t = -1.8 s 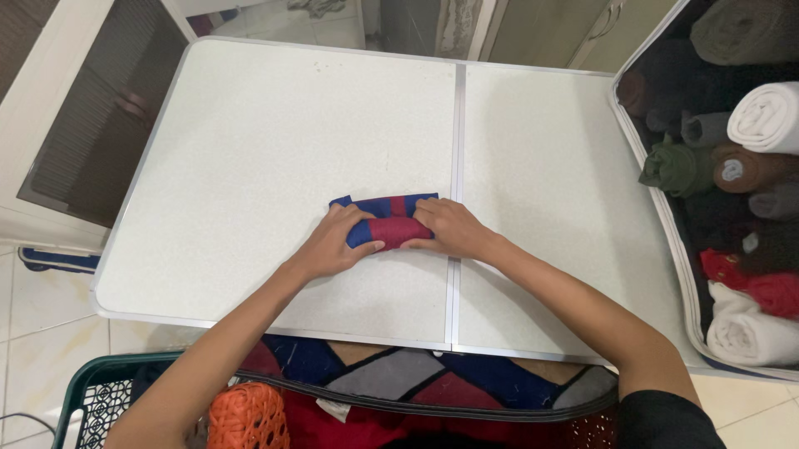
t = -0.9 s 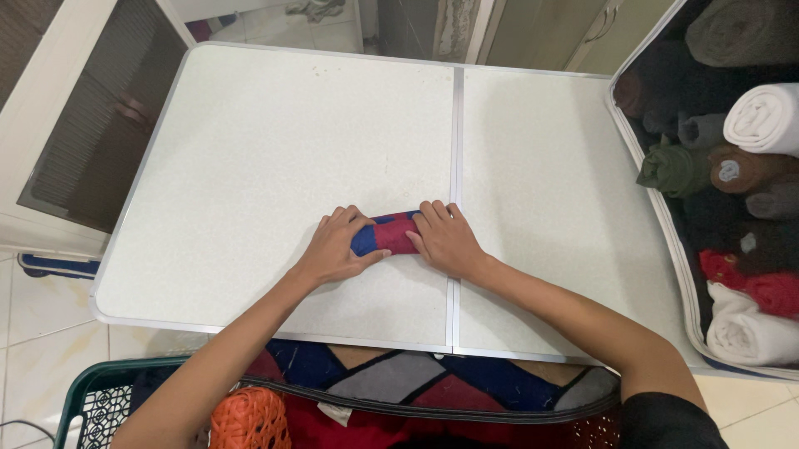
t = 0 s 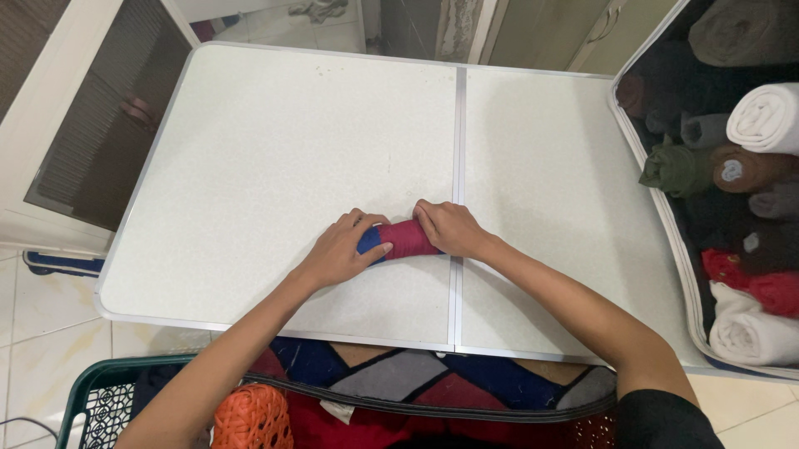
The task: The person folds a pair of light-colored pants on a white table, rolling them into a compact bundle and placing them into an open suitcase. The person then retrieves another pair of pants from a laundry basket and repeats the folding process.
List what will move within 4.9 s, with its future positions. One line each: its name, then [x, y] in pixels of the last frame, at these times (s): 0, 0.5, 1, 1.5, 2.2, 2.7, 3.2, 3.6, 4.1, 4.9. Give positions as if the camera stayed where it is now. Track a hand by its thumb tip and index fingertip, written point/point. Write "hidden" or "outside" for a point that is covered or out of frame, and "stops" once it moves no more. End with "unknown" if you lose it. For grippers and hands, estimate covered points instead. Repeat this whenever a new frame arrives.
blue and crimson garment: [401, 239] [403, 241] [401, 240] [399, 242] [397, 247] [398, 249] [398, 253] stops
left hand: [390, 249]/[385, 227] [399, 264]/[379, 226] [385, 263]/[378, 227] [389, 267]/[378, 229] [404, 271]/[378, 240] [396, 254]/[378, 245] [396, 247]/[383, 239] [398, 255]/[378, 253] [398, 253]/[380, 252] [397, 263]/[378, 226]
right hand: [419, 212]/[418, 219] [419, 213]/[420, 225] [420, 212]/[419, 220] [416, 225]/[421, 230] [409, 240]/[424, 235] [410, 238]/[420, 232] [417, 238]/[423, 237] [415, 243]/[423, 242] [416, 240]/[413, 228] [408, 274]/[411, 253]

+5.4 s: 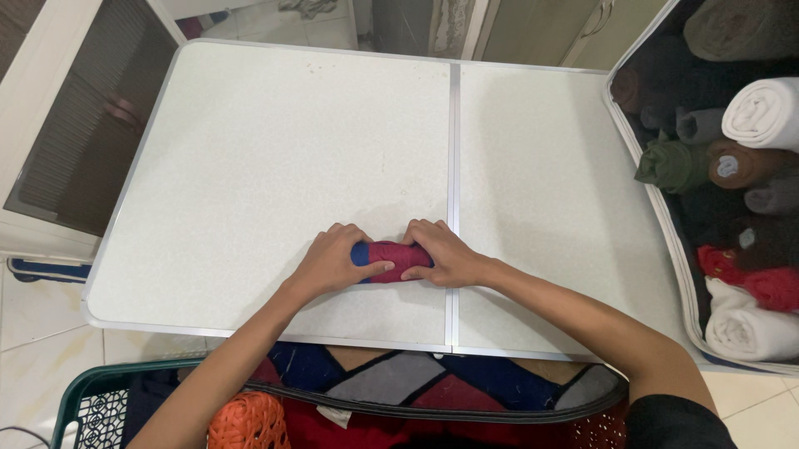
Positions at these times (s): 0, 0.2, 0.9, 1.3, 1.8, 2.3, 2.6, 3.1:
blue and crimson garment: [393, 261] [394, 260] [392, 259] [390, 256] [387, 244] [384, 249] [400, 251] [512, 225]
left hand: [392, 273]/[367, 254] [391, 269]/[366, 257] [392, 268]/[367, 256] [388, 258]/[366, 231] [377, 238]/[355, 218] [372, 235]/[360, 229] [387, 243]/[377, 229] [501, 220]/[492, 215]
right hand: [401, 282]/[406, 258] [402, 281]/[404, 252] [398, 284]/[401, 249] [397, 274]/[400, 248] [397, 263]/[404, 242] [397, 260]/[403, 241] [414, 260]/[416, 236] [538, 209]/[556, 185]

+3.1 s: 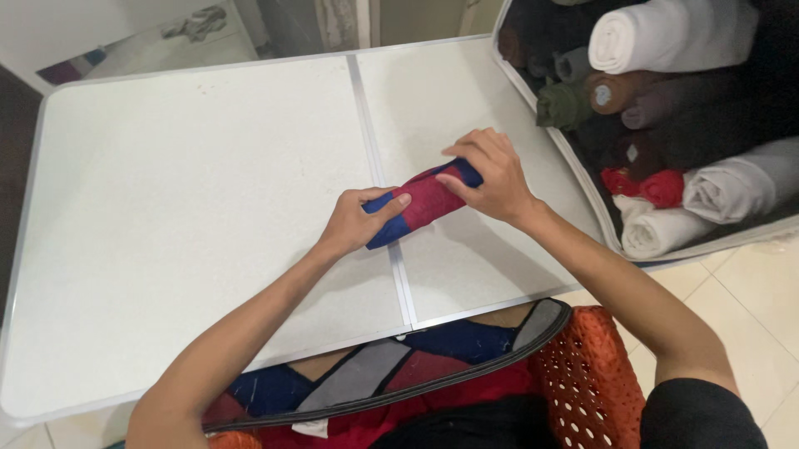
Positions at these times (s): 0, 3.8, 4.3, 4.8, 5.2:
blue and crimson garment: [422, 201] [618, 6] [625, 4] outside outside
left hand: [409, 198]/[405, 196] outside [609, 17]/outside [601, 18]/outside [618, 21]/outside

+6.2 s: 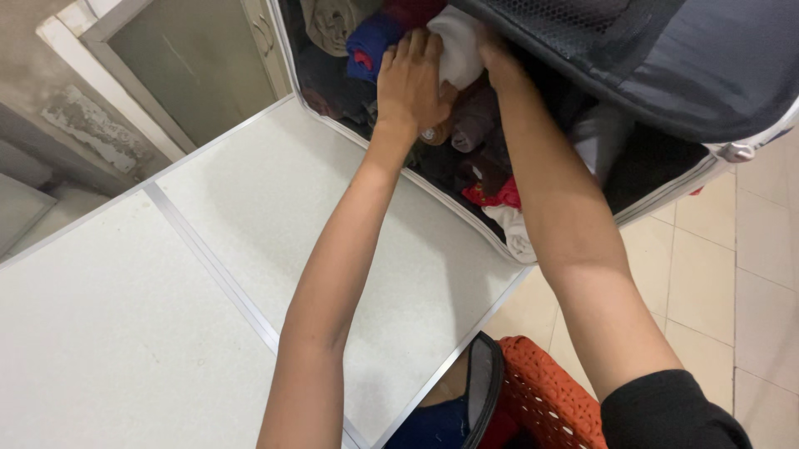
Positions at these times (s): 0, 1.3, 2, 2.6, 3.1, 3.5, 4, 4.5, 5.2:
thick white rolled garment: [457, 45] [447, 67] [460, 55] [433, 58] [434, 77] stops
left hand: [446, 89]/[437, 35] [474, 23]/[471, 20] [453, 77]/[441, 34] [385, 187]/[357, 129] [225, 383]/[179, 336] outside/[119, 424] outside outside outside
right hand: [485, 18]/[492, 21] [522, 25]/[532, 21] [503, 28]/[510, 24] [445, 28]/[506, 16] [263, 244]/[284, 187] [211, 412]/[196, 354] outside/[139, 441] outside outside

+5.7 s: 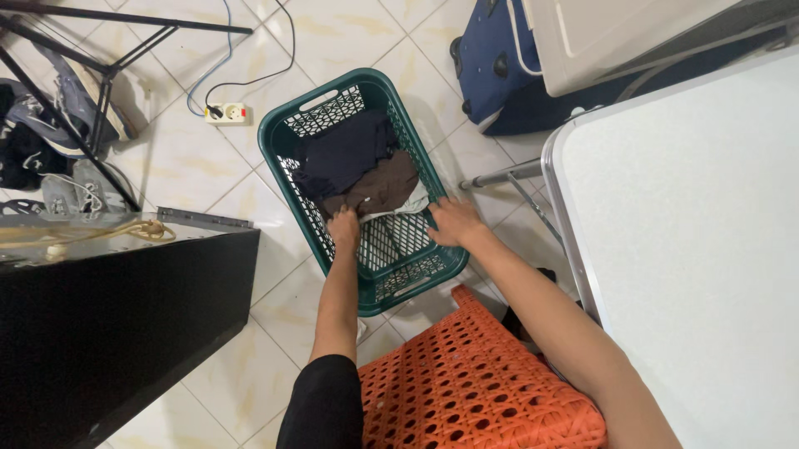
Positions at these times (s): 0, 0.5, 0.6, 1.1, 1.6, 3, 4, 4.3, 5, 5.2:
pale gray-green shirt: [402, 207] [399, 202] [395, 201] [409, 242] [596, 322] [727, 440] outside outside outside outside
left hand: [351, 213]/[351, 209] [348, 211]/[343, 202] [349, 202]/[343, 198] [406, 212]/[416, 213] outside/[700, 383] [712, 346]/[707, 345] outside outside outside outside
right hand: [430, 233]/[434, 209] [437, 231]/[443, 213] [438, 230]/[444, 212] [437, 251]/[423, 202] [578, 304]/[573, 243] outside outside outside outside outside

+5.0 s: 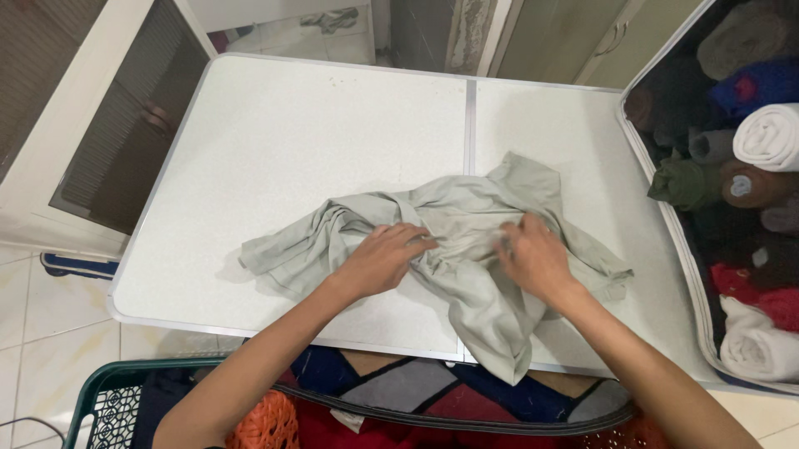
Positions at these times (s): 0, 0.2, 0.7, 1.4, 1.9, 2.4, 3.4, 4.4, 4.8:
pale gray-green shirt: [449, 239] [457, 243] [466, 245] [461, 271] [503, 241] [506, 235] [481, 252] [425, 228] [422, 217]
left hand: [405, 262]/[434, 245] [403, 256]/[424, 240] [441, 279]/[445, 266] [398, 276]/[392, 249] [418, 279]/[409, 275] [372, 257]/[342, 233] [365, 220]/[347, 227] [342, 160]/[325, 127] [345, 177]/[326, 151]
right hand: [497, 252]/[506, 229] [464, 313]/[463, 274] [513, 281]/[505, 258] [474, 249]/[469, 216] [531, 223]/[535, 188] [443, 304]/[422, 261] [451, 365]/[433, 353] [455, 279]/[448, 247] [494, 157]/[509, 135]

